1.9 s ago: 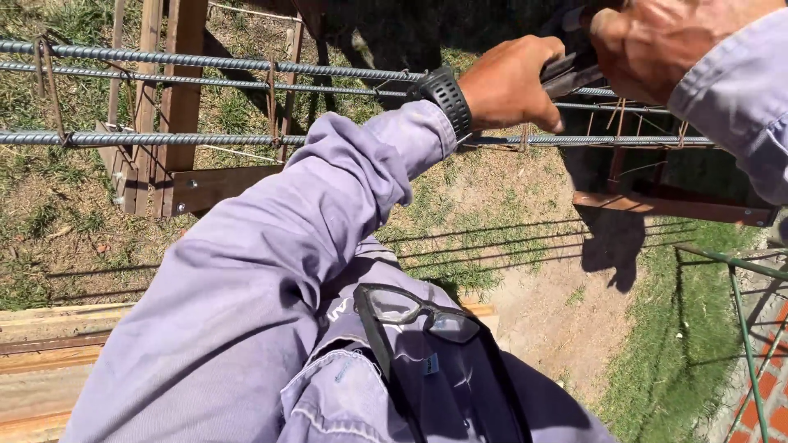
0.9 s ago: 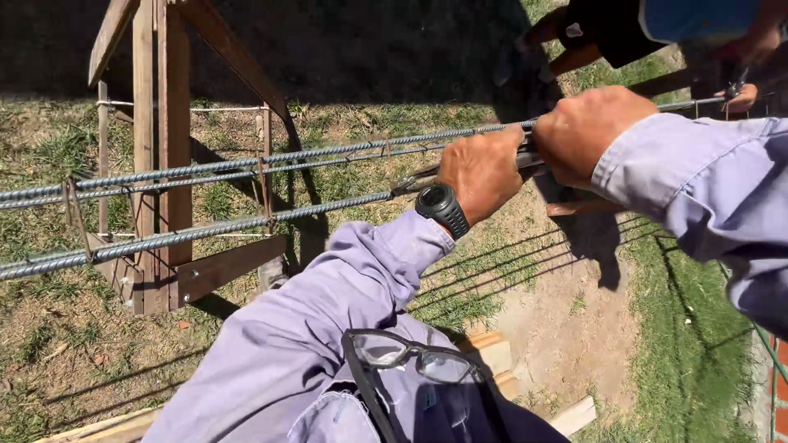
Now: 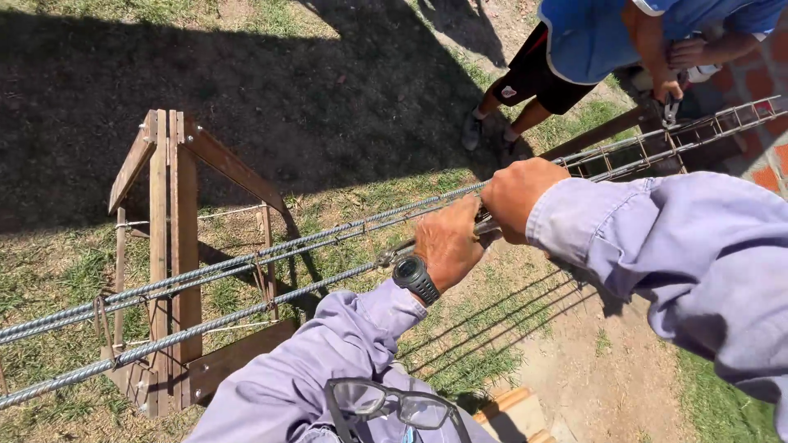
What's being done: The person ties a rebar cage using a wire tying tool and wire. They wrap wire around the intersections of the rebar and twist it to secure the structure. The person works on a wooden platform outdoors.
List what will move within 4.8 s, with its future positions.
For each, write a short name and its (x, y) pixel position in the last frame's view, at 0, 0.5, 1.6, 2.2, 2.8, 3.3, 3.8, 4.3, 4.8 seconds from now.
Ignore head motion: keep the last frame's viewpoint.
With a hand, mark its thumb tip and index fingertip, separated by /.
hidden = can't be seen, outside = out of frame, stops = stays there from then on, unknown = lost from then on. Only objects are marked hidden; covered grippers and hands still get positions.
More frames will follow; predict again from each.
steel tying pincers: (462, 234) (445, 256) (512, 304) (602, 322) (549, 315) (540, 343) (556, 323) (582, 278) (592, 272)
bundle of tie wire: hidden hidden hidden (444, 320) (524, 342) (504, 377) (526, 350) (550, 321) (575, 301)
left hand: (498, 234)/(477, 209) (491, 274)/(529, 239) (497, 330)/(486, 317) (459, 330)/(455, 322) (535, 344)/(529, 337) (505, 389)/(500, 377) (462, 357)/(484, 341) (546, 352)/(540, 353) (545, 285)/(557, 298)
right hand: (501, 198)/(505, 209) (484, 216)/(510, 221) (506, 346)/(499, 353) (627, 297)/(608, 319) (533, 296)/(523, 303) (524, 356)/(516, 359) (553, 339)/(538, 343) (564, 282)/(559, 287) (578, 274)/(571, 276)

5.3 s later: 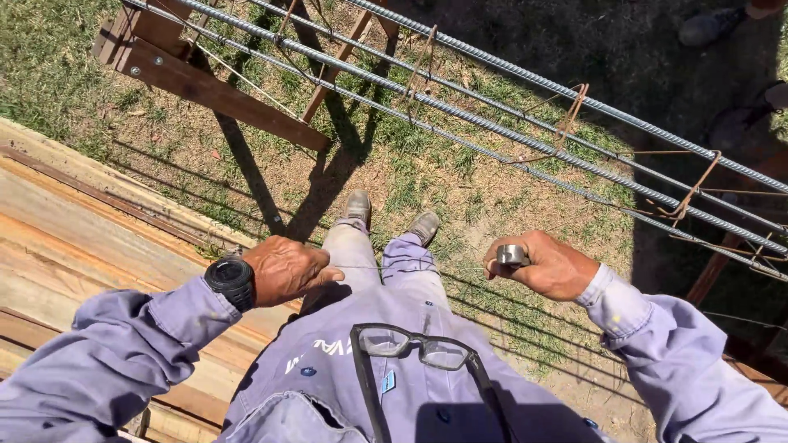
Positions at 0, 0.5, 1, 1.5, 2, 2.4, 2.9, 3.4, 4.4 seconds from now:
steel tying pincers: (511, 258) (465, 219) (443, 121) (439, 131) (437, 149) (488, 77) (519, 66) (493, 77) (460, 56)
left hand: (339, 274)/(307, 272) (354, 232)/(352, 233) (337, 130)/(344, 145) (363, 117)/(379, 107) (407, 113)/(419, 111) (407, 114)/(417, 121) (406, 111)/(428, 108) (406, 114)/(420, 99) (361, 133)/(363, 143)
right hand: (491, 267)/(480, 272) (443, 219)/(434, 209) (395, 104)/(447, 104) (418, 89)/(430, 103) (416, 95)/(427, 98) (471, 106)/(507, 94) (505, 57)/(508, 56) (475, 100)/(492, 103) (421, 85)/(445, 90)

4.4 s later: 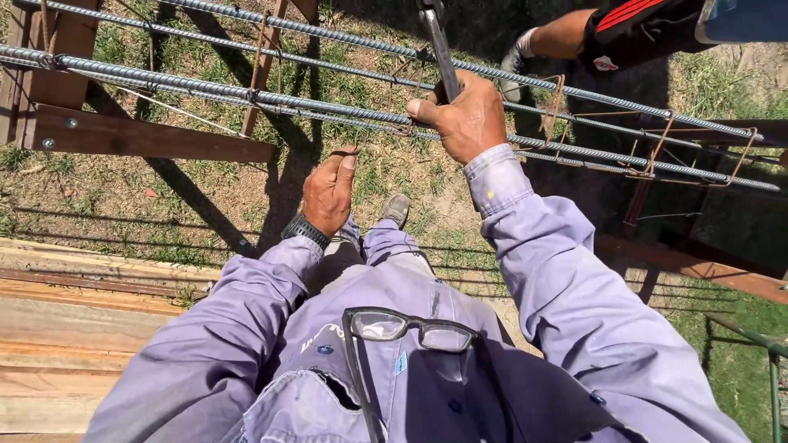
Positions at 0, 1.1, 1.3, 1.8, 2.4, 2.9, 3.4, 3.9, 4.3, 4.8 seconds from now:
steel tying pincers: (446, 68) (477, 90) (473, 101) (441, 143) (426, 141) (452, 131) (456, 130) (453, 140) (452, 133) (442, 129)
bundle of tie wire: hidden hidden hidden (316, 161) (307, 166) (311, 170) (304, 170) (304, 172) (306, 172) (313, 203)
left hand: (351, 158)/(351, 165) (413, 133)/(409, 134) (414, 133)/(411, 130) (413, 130)/(402, 133) (415, 138)/(388, 143) (418, 127)/(398, 133) (401, 130)/(399, 132) (397, 127)/(398, 138) (400, 123)/(393, 141) (402, 134)/(402, 140)
right hand: (411, 103)/(436, 104) (453, 80)/(438, 75) (450, 86)/(437, 88) (418, 155)/(419, 154) (442, 156)/(430, 133) (424, 134)/(429, 130) (434, 114)/(423, 107) (445, 106)/(427, 102) (436, 103)/(422, 107) (409, 128)/(422, 123)

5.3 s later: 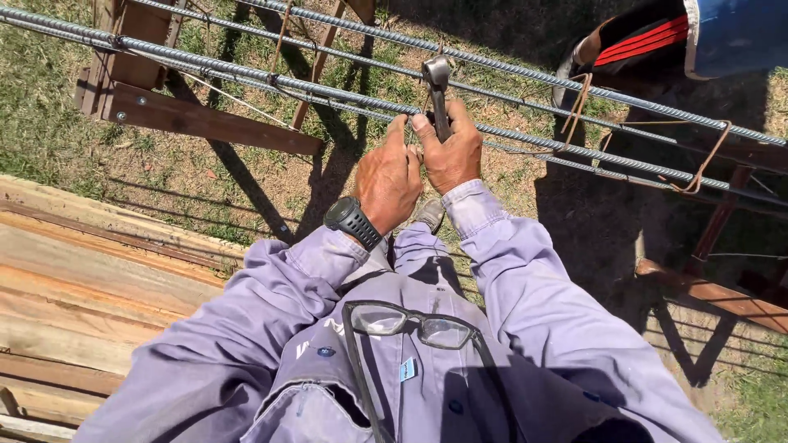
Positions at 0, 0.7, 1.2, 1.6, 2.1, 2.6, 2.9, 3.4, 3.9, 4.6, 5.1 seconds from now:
steel tying pincers: (440, 117) (440, 99) (411, 98) (433, 108) (446, 129) (474, 226) (427, 242) (414, 224) (408, 226) (439, 237) (443, 215)
bundle of tie wire: hidden hidden hidden (314, 191) (313, 204) (289, 205) (293, 221) (299, 219) (300, 223) (329, 236) (389, 230)
left hand: (408, 148)/(403, 120) (412, 138)/(405, 145) (418, 125)/(411, 129) (411, 119)/(412, 137) (411, 130)/(412, 138) (415, 129)/(410, 138) (413, 135)/(419, 142) (407, 138)/(418, 144) (405, 140)/(417, 145) (404, 160)/(421, 175) (441, 193)/(435, 191)
right hand: (417, 119)/(432, 121) (423, 104)/(426, 115) (420, 116)/(419, 120) (415, 115)/(421, 123) (428, 117)/(429, 118) (468, 262)/(453, 260) (424, 266)/(420, 238) (409, 245)/(407, 221) (396, 247)/(399, 225) (414, 260)/(416, 266) (428, 230)/(439, 236)

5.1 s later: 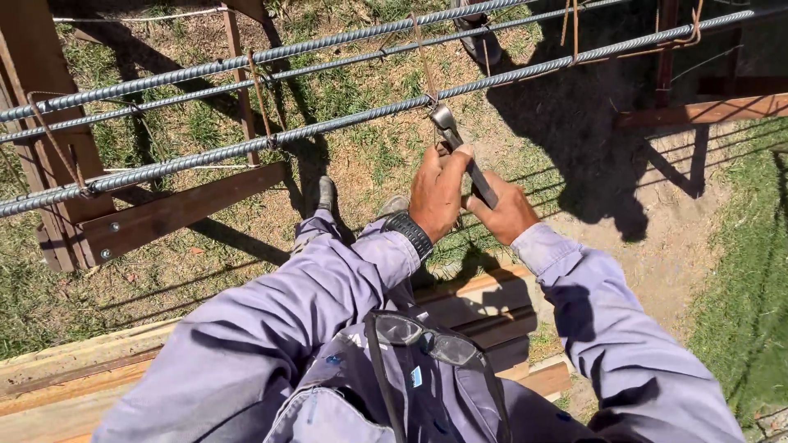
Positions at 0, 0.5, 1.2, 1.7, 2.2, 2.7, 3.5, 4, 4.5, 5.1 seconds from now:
steel tying pincers: (474, 172) (446, 164) (451, 202) (464, 189) (445, 213) (444, 202) (446, 213) (475, 203) (458, 212) (771, 329)
bundle of tie wire: (437, 214) (478, 182) (469, 253) (486, 234) (457, 271) (455, 258) (453, 266) (500, 257) (413, 250) (444, 206)
left hand: (472, 155)/(458, 155) (476, 125)/(454, 140) (462, 141)/(459, 171) (509, 178)/(482, 181) (487, 197)/(482, 206) (487, 176)/(460, 204) (480, 202)/(460, 202) (507, 238)/(506, 225) (429, 240)/(432, 220) (450, 221)/(451, 196)
right hand: (461, 193)/(473, 192) (425, 212)/(444, 202) (446, 267)/(434, 270) (450, 242)/(463, 238) (445, 292)/(431, 282) (425, 281)/(432, 286) (433, 283)/(435, 285) (482, 274)/(502, 258) (488, 280)/(492, 296) outside

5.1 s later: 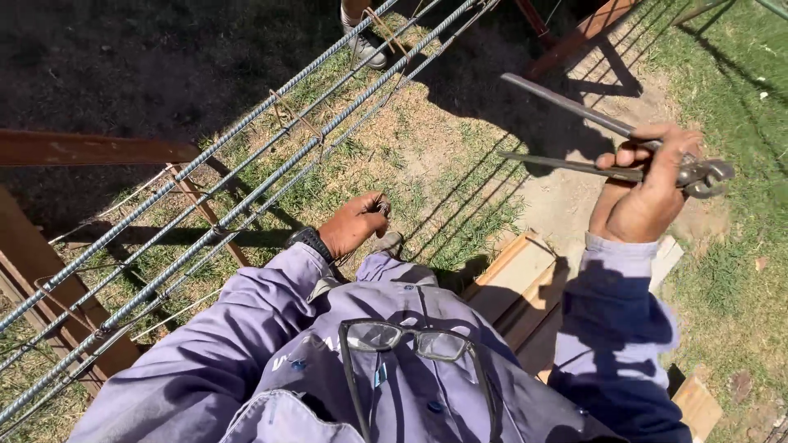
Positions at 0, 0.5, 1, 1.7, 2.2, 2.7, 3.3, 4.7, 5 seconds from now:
steel tying pincers: (622, 150) (469, 167) (505, 71) (472, 43) (444, 38) (437, 39) (450, 85) (452, 62) (436, 51)
bundle of tie wire: (379, 208) (382, 235) (483, 113) (426, 225) hidden hidden hidden hidden hidden
left hand: (386, 216)/(383, 199) (414, 187)/(417, 206) (488, 116)/(495, 133) (401, 171)/(396, 163) (404, 75)/(402, 76) (405, 75)/(396, 79) (399, 81)/(400, 89) (395, 69)/(401, 78) (400, 70)/(399, 84)
right hand: (694, 140)/(651, 138) (454, 123)/(440, 122) (486, 52)/(490, 45) (434, 40)/(433, 34) (405, 38)/(400, 38) (398, 28)/(391, 30) (416, 80)/(411, 76) (410, 53)/(396, 58) (409, 39)/(385, 39)

